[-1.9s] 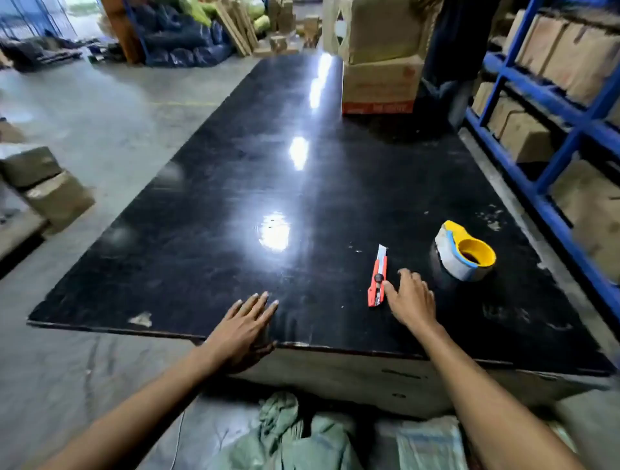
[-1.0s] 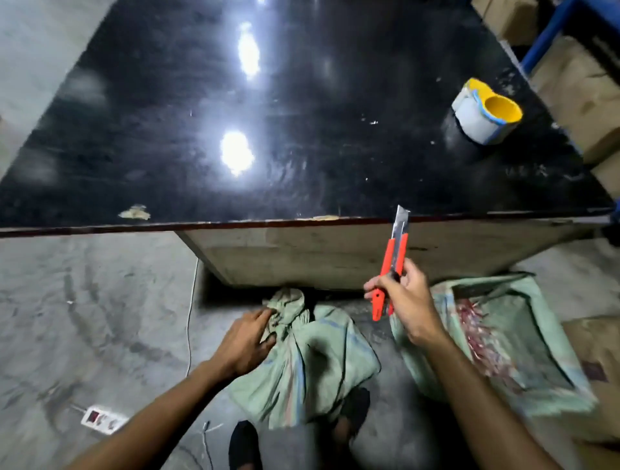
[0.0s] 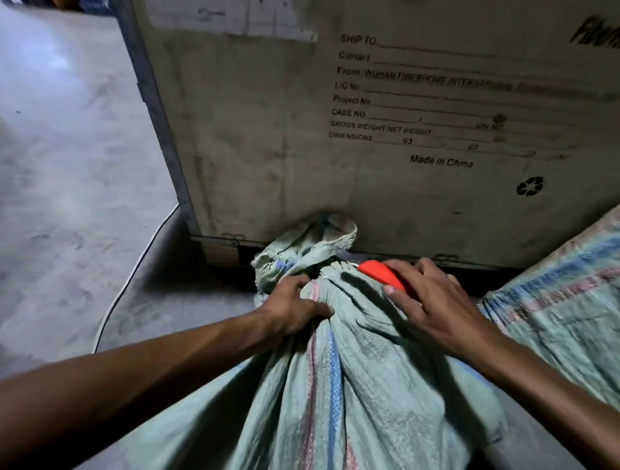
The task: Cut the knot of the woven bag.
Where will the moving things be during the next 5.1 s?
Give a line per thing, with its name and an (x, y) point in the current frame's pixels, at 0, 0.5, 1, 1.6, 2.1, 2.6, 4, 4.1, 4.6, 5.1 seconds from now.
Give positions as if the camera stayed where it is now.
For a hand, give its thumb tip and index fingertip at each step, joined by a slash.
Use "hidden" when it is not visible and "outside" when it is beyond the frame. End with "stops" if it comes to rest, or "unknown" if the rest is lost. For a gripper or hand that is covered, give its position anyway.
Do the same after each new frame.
red utility knife: (382, 274) (369, 295) (372, 302) (364, 296) (359, 281) (448, 200) (453, 168) (449, 154) (382, 179) (361, 217)
green striped woven bag: (325, 373) (317, 387) (313, 399) (319, 405) (313, 392) (307, 401) (342, 306) (343, 309) (319, 319) (307, 323)
left hand: (333, 310)/(326, 293) (320, 308)/(322, 290) (319, 311)/(322, 295) (329, 315)/(320, 302) (329, 284)/(316, 290) (306, 308)/(295, 311) (332, 233)/(346, 218) (330, 233)/(338, 237) (333, 149)/(310, 178) (298, 145)/(287, 163)
right hand: (384, 282)/(377, 258) (375, 305)/(368, 274) (376, 313)/(368, 281) (406, 328)/(397, 304) (399, 296)/(386, 276) (450, 213)/(463, 196) (398, 179)/(395, 196) (392, 180)/(405, 178) (321, 205)/(335, 177) (323, 229)/(341, 225)

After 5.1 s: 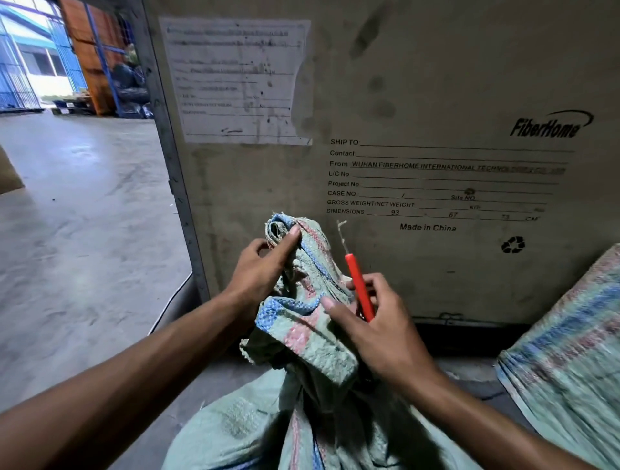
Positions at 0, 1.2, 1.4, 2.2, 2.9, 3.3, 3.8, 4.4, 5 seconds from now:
red utility knife: (357, 283) (339, 309) (344, 319) (402, 262) (349, 302) (348, 307) (386, 316) (404, 272) (419, 249)
green striped woven bag: (315, 388) (306, 412) (308, 414) (340, 399) (321, 393) (322, 400) (325, 398) (341, 400) (349, 391)
left hand: (301, 226)/(292, 238) (300, 224)/(290, 233) (294, 228)/(288, 231) (335, 237)/(310, 229) (289, 237)/(283, 237) (295, 241)/(287, 231) (281, 238)/(281, 231) (327, 302)/(335, 258) (344, 247)/(342, 259)
right hand: (324, 295)/(341, 291) (335, 309)/(353, 339) (342, 320)/(365, 351) (349, 275)/(376, 262) (341, 300)/(355, 335) (335, 304)/(353, 339) (373, 317)/(378, 343) (369, 295)/(376, 288) (395, 284)/(393, 273)

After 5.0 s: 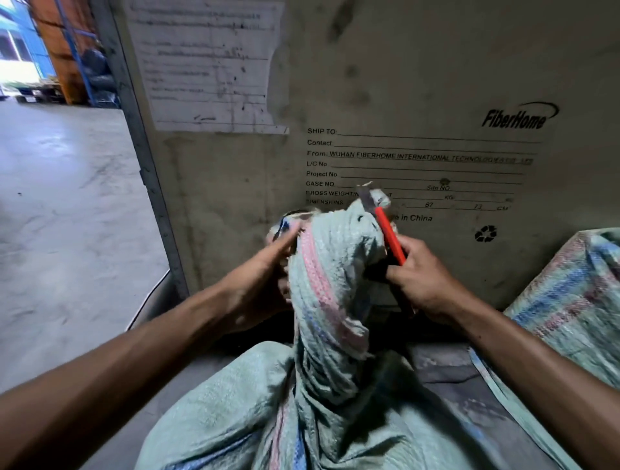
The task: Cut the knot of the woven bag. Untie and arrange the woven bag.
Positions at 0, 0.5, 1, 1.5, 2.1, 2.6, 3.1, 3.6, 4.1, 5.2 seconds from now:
red utility knife: (388, 235) (402, 231) (370, 199) (348, 226) (337, 221) (456, 302) (490, 398) outside stops
green striped woven bag: (325, 378) (317, 351) (305, 344) (292, 336) (306, 331) (351, 399) (405, 436) (374, 382) (351, 334) (355, 301)
left hand: (319, 235)/(319, 248) (293, 213)/(327, 239) (299, 201)/(298, 194) (270, 183)/(273, 200) (265, 177)/(270, 182) (363, 258)/(359, 275) (431, 317)/(426, 331) (384, 260)/(404, 260) (326, 220)/(315, 201) (361, 194)/(365, 219)
right hand: (372, 272)/(369, 261) (370, 256)/(373, 241) (325, 241)/(355, 225) (306, 266)/(337, 255) (342, 223)/(357, 250) (448, 319)/(458, 326) (506, 462)/(508, 447) (397, 269)/(399, 273) (450, 187)/(467, 221) (456, 163)/(415, 176)

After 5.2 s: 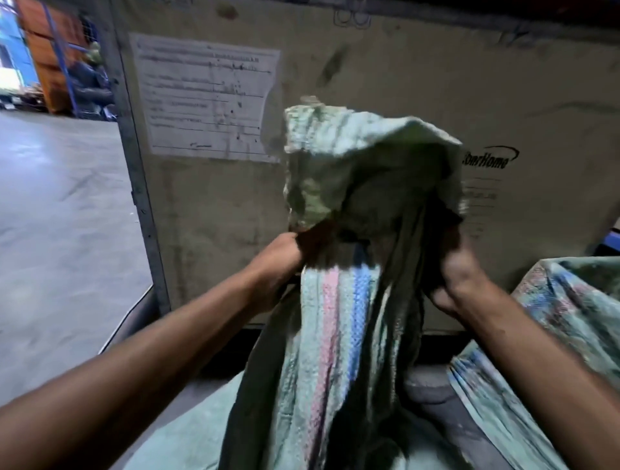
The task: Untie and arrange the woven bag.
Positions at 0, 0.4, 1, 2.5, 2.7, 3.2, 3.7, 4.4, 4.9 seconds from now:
green striped woven bag: (339, 325) (338, 338) (351, 330) hidden hidden hidden hidden hidden hidden
left hand: (346, 225)/(350, 247) (273, 231)/(288, 221) (327, 212)/(321, 199) unknown
right hand: (430, 201)/(395, 210) (436, 256)/(437, 271) (423, 229)/(416, 236) unknown

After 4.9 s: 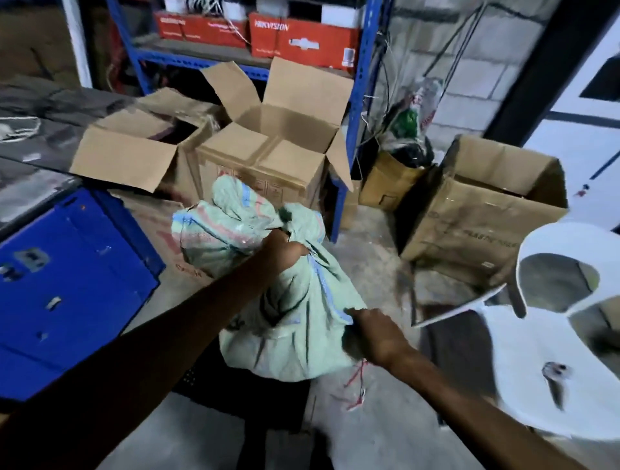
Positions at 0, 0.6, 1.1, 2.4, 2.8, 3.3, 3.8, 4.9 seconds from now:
green striped woven bag: (286, 296) (274, 311) (303, 341) (249, 294) (231, 288) (202, 247) (190, 222) (140, 112)
left hand: (311, 250)/(297, 241) (250, 288)/(233, 293) (322, 290)/(322, 287) (226, 228)/(217, 205) (230, 226)/(213, 207) (188, 164)/(176, 133) (140, 110)/(131, 85) (141, 11)/(140, 11)
right hand: (349, 333)/(349, 330) (332, 248)/(324, 253) (318, 269)/(320, 267) (312, 233)/(313, 241) (250, 246)/(280, 210) (278, 174)/(268, 176) (236, 103)/(227, 107) outside

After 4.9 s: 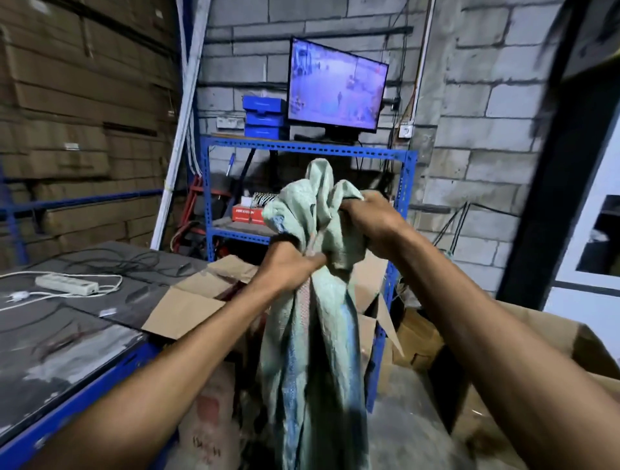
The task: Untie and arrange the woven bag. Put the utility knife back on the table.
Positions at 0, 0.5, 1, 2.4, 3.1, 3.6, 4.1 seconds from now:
green striped woven bag: (315, 315) (347, 274) (299, 292) (320, 362) outside hidden hidden
left hand: (327, 255)/(318, 250) (340, 287)/(311, 260) (305, 252)/(303, 250) (304, 331)/(179, 302) unknown
right hand: (335, 208)/(327, 214) (344, 252)/(344, 237) (292, 348)/(322, 288) (351, 332)/(328, 296) outside unknown

